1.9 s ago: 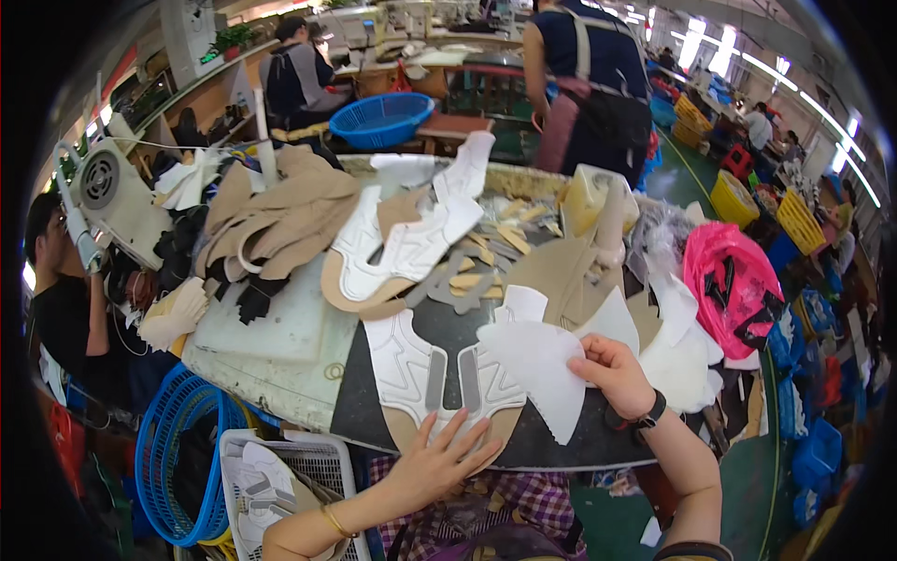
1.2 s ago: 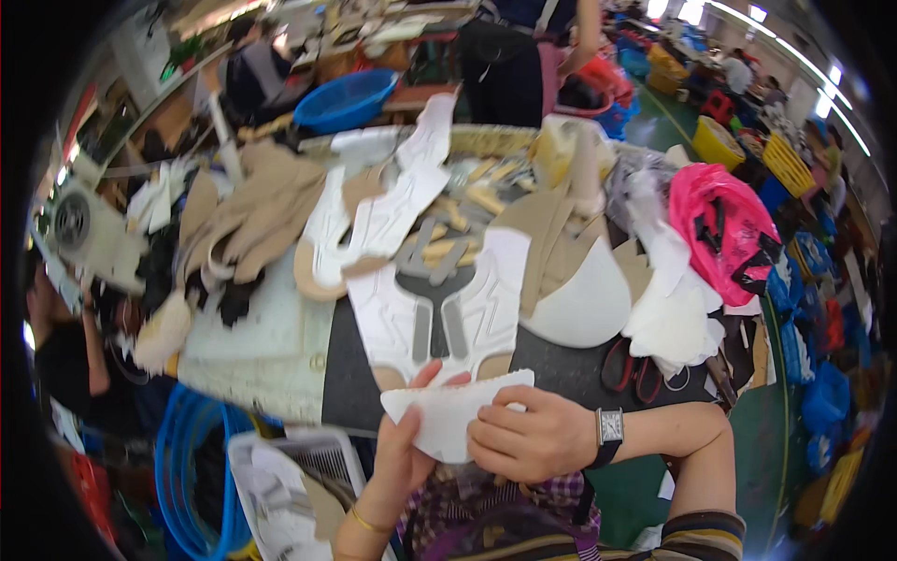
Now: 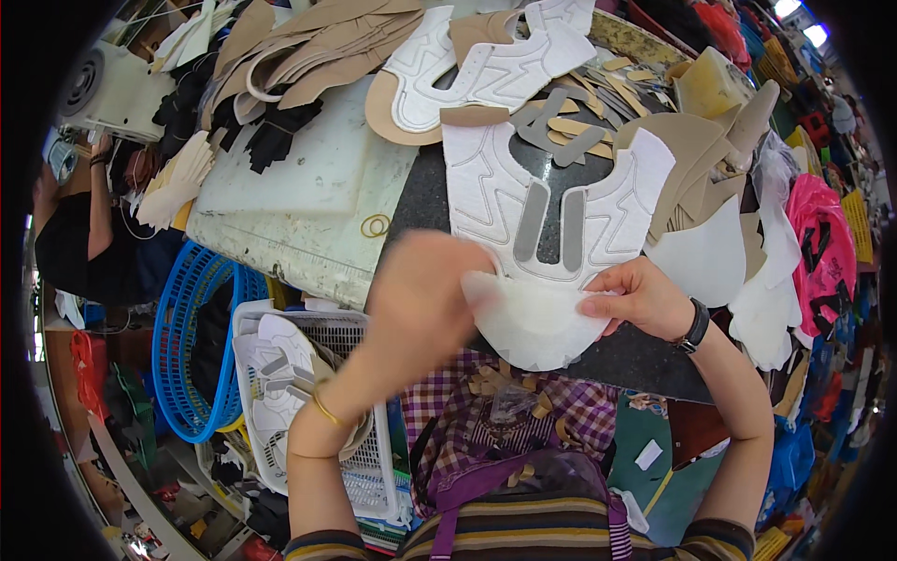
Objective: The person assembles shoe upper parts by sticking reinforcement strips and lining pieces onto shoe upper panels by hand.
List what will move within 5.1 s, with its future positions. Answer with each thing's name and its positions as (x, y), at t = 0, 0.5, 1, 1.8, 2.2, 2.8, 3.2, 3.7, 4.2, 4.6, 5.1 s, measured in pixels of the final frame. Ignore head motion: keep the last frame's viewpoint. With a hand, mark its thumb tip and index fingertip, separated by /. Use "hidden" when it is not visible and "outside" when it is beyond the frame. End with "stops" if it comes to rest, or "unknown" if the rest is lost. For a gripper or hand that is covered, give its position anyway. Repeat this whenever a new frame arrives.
white and tan shoe upper: (547, 238) (547, 238) (547, 238) (547, 238) (547, 238) (547, 238) (547, 238) (547, 238) (547, 238) (519, 256) (276, 394)
white toe lining piece: (537, 321) (538, 314) (522, 332) (532, 328) (520, 332) (500, 326) (500, 326) hidden hidden hidden hidden
tan toe piece with white backing: (702, 259) (702, 259) (702, 259) (702, 259) (702, 259) (704, 242) (664, 386) (534, 331) (526, 326) (527, 326) (317, 410)
left hand: (491, 300)/(488, 253) (530, 378)/(553, 332) (499, 367)/(522, 340) (485, 370)/(512, 351) (469, 372)/(498, 352) (473, 368)/(483, 352) (557, 509)/(530, 311) (489, 288)/(485, 231) (478, 286)/(469, 236) (487, 372)/(500, 348) (330, 435)/(323, 426)
right hand: (584, 305)/(577, 307) (584, 308)/(592, 309) (545, 396)/(540, 352) (586, 374)/(564, 344) (579, 397)/(545, 362) (681, 280)/(682, 251) (713, 383)/(714, 371) (596, 299)/(605, 267) (587, 309)/(598, 270) (621, 332)/(601, 320) (580, 334)/(555, 337)

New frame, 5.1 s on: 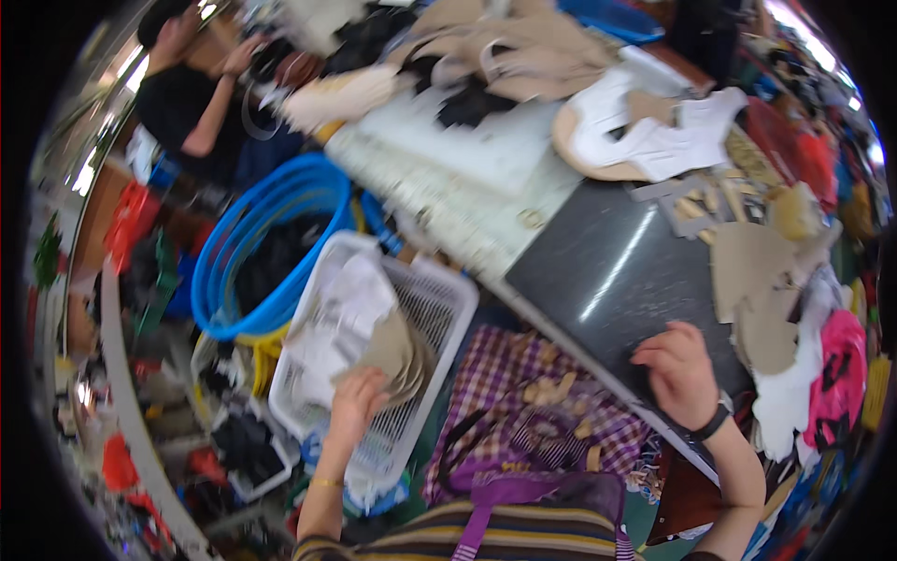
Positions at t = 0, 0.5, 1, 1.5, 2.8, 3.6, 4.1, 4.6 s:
white and tan shoe upper: (345, 323) (368, 316) stops
white and tan shoe upper: (638, 133) (658, 126) (651, 273) (644, 289) stops
gray reinforcement strip: hidden hidden (719, 164) (678, 295) (663, 298) stops
gray reinforcement strip: hidden hidden hidden hidden (682, 227) (684, 258) (645, 315) (618, 295)
left hand: (381, 382)/(382, 370) (584, 151)/(609, 140) (622, 353)/(654, 335) (652, 328)/(645, 336) (632, 361)/(643, 344) (668, 240)/(668, 265) (640, 293)/(639, 322) (589, 370)/(597, 337)
right hand: (657, 368)/(642, 361) (675, 213)/(671, 199) (720, 172)/(720, 166) (672, 312)/(673, 280) (685, 233)/(689, 229) (719, 272)/(717, 265) (648, 327)/(650, 300) (642, 276)/(649, 268)

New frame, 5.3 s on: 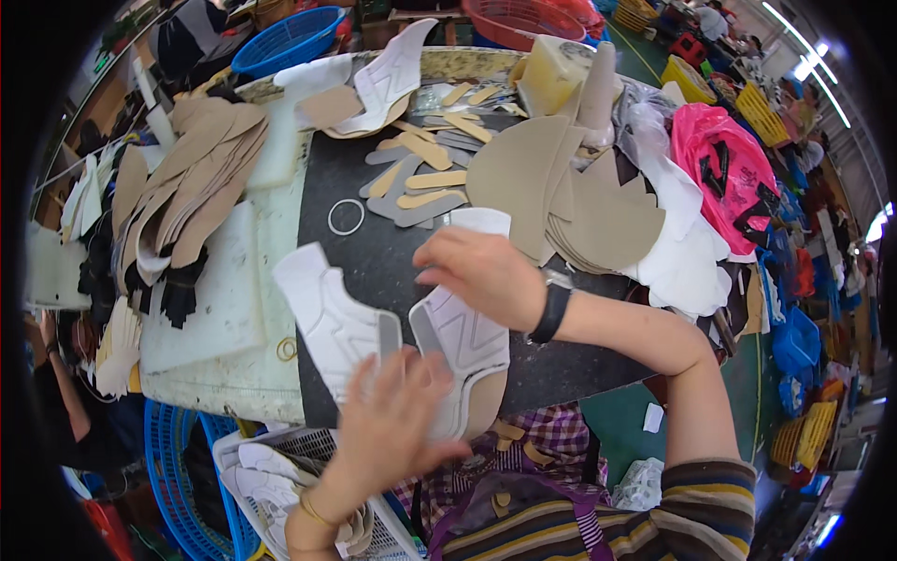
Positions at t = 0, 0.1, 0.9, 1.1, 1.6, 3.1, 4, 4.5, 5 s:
white and tan shoe upper: (404, 351) (399, 354) (384, 321) stops
gray reinforcement strip: (426, 334) (424, 342) (403, 301) stops
gray reinforcement strip: (390, 337) (384, 355) (365, 316) stops
white toe lining piece: (659, 175) (659, 175) (674, 186) (667, 211) (454, 369) (431, 405) (430, 402) (414, 379) (422, 377)
left hand: (448, 425)/(441, 374) (459, 445)/(467, 404) (501, 390)/(505, 332) (606, 266)/(605, 247) (442, 359)/(429, 319) (434, 446)/(427, 416) (412, 422)/(418, 404) (410, 389)/(406, 369) (400, 431)/(416, 400)
right hand: (428, 280)/(430, 266) (473, 225)/(474, 205) (691, 177)/(694, 168) (693, 207)/(696, 193) (498, 304)/(482, 274) (453, 383)/(474, 387) (473, 383)/(462, 357) (453, 369)/(425, 358) (509, 403)/(459, 380)

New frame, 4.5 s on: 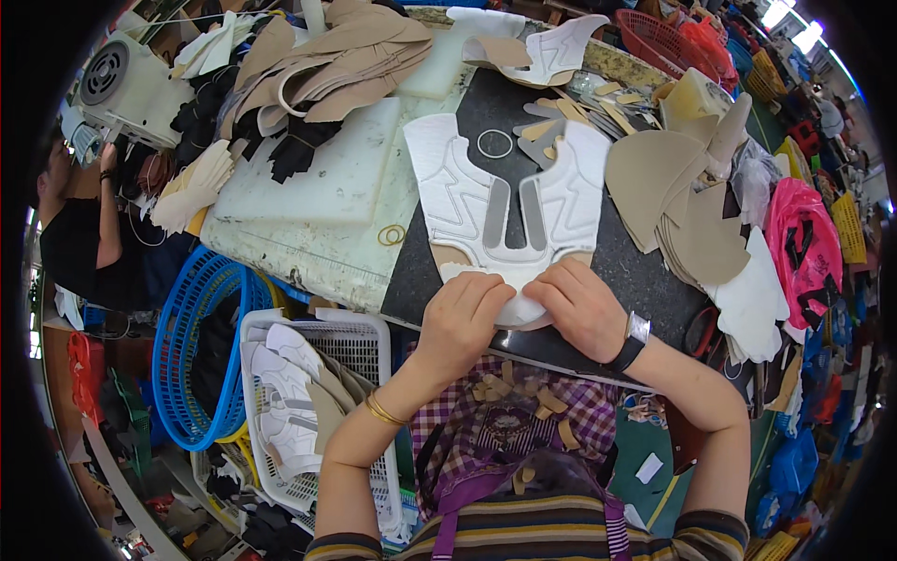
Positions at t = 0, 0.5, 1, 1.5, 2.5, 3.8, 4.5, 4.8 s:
white and tan shoe upper: (512, 224) (512, 224) (512, 224) (512, 224) (512, 224) (488, 231) (226, 412) (262, 390)
tan toe piece with white backing: (645, 175) (645, 175) (645, 175) (637, 181) (550, 196) (505, 293) (291, 412) (323, 407)
left hand: (498, 311)/(508, 287) (472, 346)/(502, 321) (488, 347)/(514, 327) (466, 364)/(503, 345) (532, 167)/(514, 140) (483, 365)/(506, 320) (298, 466)/(286, 452) (362, 349)/(360, 344)
right hand: (546, 307)/(530, 283) (576, 362)/(546, 319) (575, 338)/(554, 301) (656, 155)/(651, 135) (601, 210)/(588, 194) (591, 301)/(562, 283) (537, 293)/(514, 283) (465, 348)/(442, 344)

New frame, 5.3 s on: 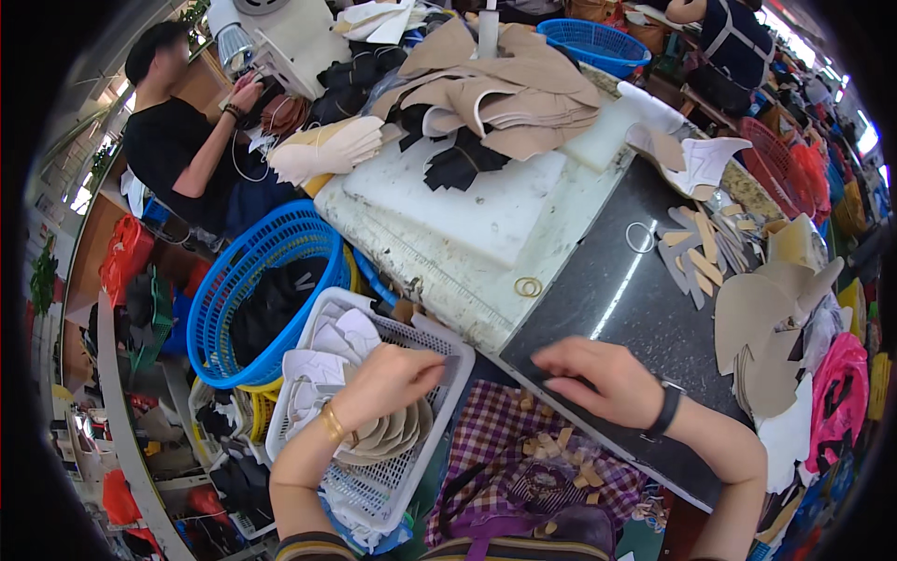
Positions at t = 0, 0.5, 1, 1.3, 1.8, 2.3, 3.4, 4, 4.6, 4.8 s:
white and tan shoe upper: (694, 161) (694, 161) (686, 148) (637, 336) (632, 368) stops
gray reinforcement strip: hidden hidden hidden hidden (682, 259) (686, 256) (705, 330) (636, 362) (644, 335) (642, 338)
left hand: (439, 373)/(436, 370) (585, 95)/(596, 69) (602, 48)/(601, 54) (611, 246)/(635, 207) (574, 440)/(630, 430) (668, 347)/(689, 325) (715, 326)/(697, 345) (586, 463)/(570, 430) (615, 405)/(628, 361) (612, 416)/(631, 366)
right hand: (554, 391)/(545, 374) (682, 251)/(693, 228) (710, 237)/(716, 231) (610, 440)/(610, 426) (692, 279)/(694, 271) (702, 280)/(701, 274) (711, 332)/(716, 303) (654, 336)/(650, 345) (656, 324)/(655, 337) (669, 321)/(677, 307)

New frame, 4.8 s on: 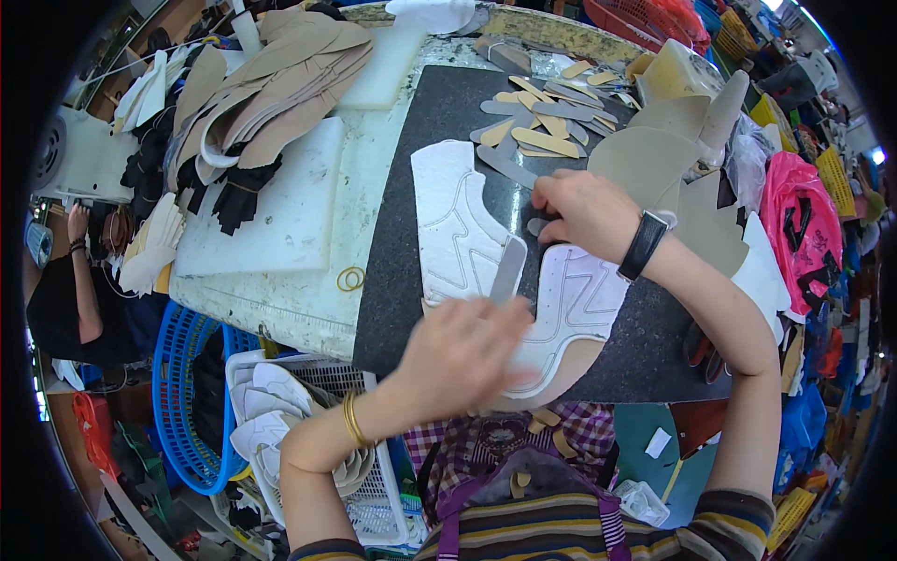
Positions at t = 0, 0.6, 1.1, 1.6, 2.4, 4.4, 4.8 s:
white and tan shoe upper: (521, 295) (521, 295) (521, 295) (521, 295) (461, 284) (486, 284) (486, 284)
gray reinforcement strip: (507, 272) (507, 272) (507, 272) (507, 272) (433, 285) (462, 264) (462, 264)
gray reinforcement strip: (538, 226) (582, 234) (583, 348) (551, 280) (487, 283) (510, 265) (510, 265)
white toe lining piece: hidden hidden hidden hidden (772, 266) (677, 275) (652, 338)
white toe lining piece: hidden hidden hidden hidden hidden (728, 331) (736, 237)
left hand: (519, 367)/(514, 304) (556, 298)/(551, 289) (558, 343)/(577, 363) (536, 406)/(531, 364) (503, 406)/(514, 348) (719, 317)/(701, 322) (641, 373)/(632, 367)
right hand: (545, 227)/(548, 207) (599, 204)/(585, 173) (593, 342)/(582, 318) (559, 248)/(553, 247) (640, 182)/(644, 142) (709, 360)/(712, 295) (771, 238)/(769, 220)

